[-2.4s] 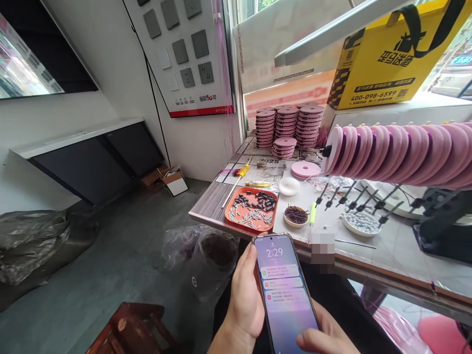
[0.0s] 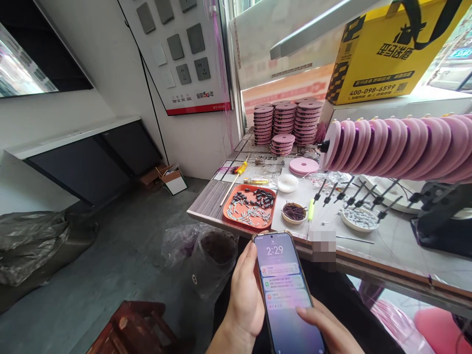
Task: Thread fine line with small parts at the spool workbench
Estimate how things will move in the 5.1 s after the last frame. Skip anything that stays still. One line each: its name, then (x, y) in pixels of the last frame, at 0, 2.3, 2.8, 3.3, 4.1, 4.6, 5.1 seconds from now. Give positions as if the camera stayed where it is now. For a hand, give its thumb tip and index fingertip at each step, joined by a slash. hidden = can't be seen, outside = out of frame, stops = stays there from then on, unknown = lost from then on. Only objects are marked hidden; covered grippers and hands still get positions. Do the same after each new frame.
left hand: (257, 241)/(270, 236) (256, 243)/(266, 246) (256, 241)/(272, 242) (255, 244)/(271, 248) (258, 243)/(272, 248) (260, 244)/(271, 249) (264, 248)/(273, 243)

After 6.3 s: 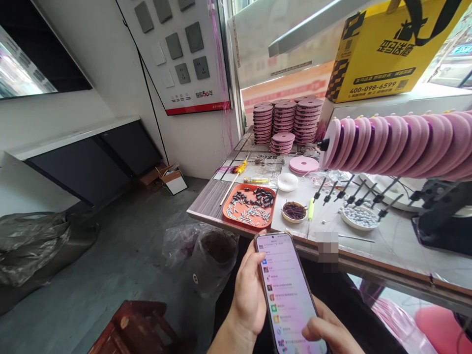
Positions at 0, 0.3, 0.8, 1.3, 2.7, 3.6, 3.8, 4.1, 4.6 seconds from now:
smartphone: (289, 295) (289, 295) (288, 294) (288, 293) (289, 294) (289, 293) (295, 286) (302, 281) (302, 281)
left hand: (264, 248)/(271, 231) (265, 249)/(273, 234) (281, 267)/(272, 233) (270, 253)/(272, 235) (270, 253)/(269, 228) (268, 250)/(270, 229) (265, 244)/(280, 242) (271, 250)/(289, 248) (274, 252)/(285, 244)
right hand: (303, 331)/(281, 296) (302, 330)/(281, 296) (304, 330)/(284, 294) (303, 329)/(282, 294) (300, 303)/(283, 285) (300, 301)/(283, 282) (307, 288)/(293, 276) (315, 282)/(305, 278) (316, 284)/(307, 280)

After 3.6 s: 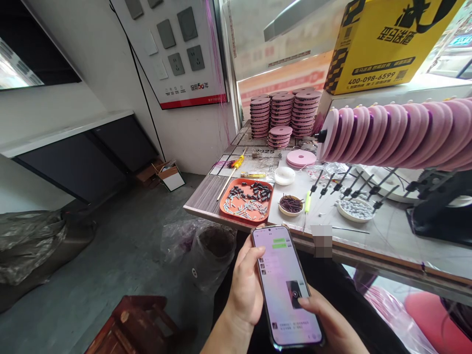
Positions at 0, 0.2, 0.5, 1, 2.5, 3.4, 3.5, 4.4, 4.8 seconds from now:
smartphone: (285, 285) (290, 278) (297, 273) stops
left hand: (264, 243)/(266, 223) (261, 238)/(276, 236) (267, 243)/(285, 241) (270, 246)/(281, 237) (270, 248)/(281, 237) (270, 246)/(279, 237) (270, 246)/(279, 238) (270, 247)/(281, 237) (269, 248)/(281, 242)
right hand: (296, 293)/(279, 274) (302, 280)/(289, 269) (310, 274)/(301, 270) (311, 276)/(302, 273) (312, 278)/(300, 265) (309, 275)/(296, 263) (310, 276)/(299, 269) (326, 272)/(302, 274) (312, 290)/(294, 269)

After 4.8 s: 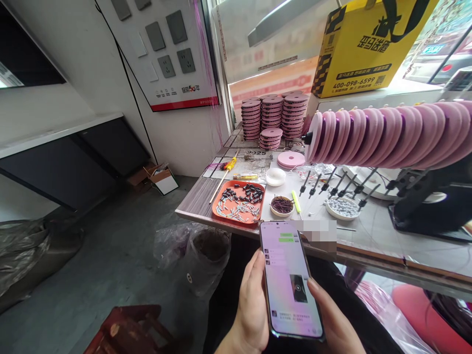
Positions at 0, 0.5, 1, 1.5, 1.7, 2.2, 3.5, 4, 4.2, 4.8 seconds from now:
smartphone: (289, 278) (289, 278) (289, 277) (288, 277) (288, 277) (282, 285) (284, 267) (280, 264) stops
left hand: (262, 252)/(273, 244) (262, 252)/(274, 246) (262, 251)/(272, 243) (263, 251)/(269, 242) (263, 252)/(270, 243) (254, 246)/(272, 247) (255, 254)/(289, 248) (252, 251)/(291, 250) (251, 250)/(286, 248) (249, 250)/(285, 247)
right hand: (303, 292)/(286, 271) (313, 273)/(292, 278) (311, 274)/(289, 265) (308, 273)/(284, 260) (307, 274)/(288, 267) (300, 280)/(279, 268) (315, 294)/(304, 254) (309, 321)/(299, 315) (298, 327)/(291, 319) (302, 327)/(295, 325)

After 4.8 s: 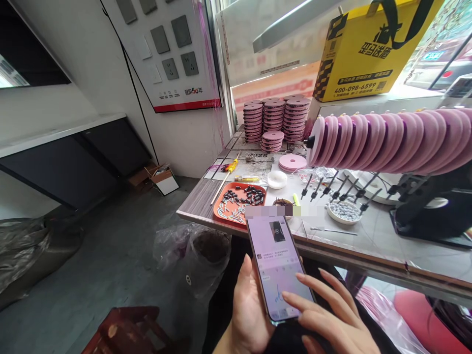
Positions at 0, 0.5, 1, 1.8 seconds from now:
left hand: (250, 251)/(287, 249) (252, 253)/(287, 250) (257, 258)/(290, 252) (258, 258)/(291, 249)
right hand: (303, 331)/(296, 328) (319, 321)/(314, 323) (311, 319)/(304, 320) (315, 306)/(312, 313)

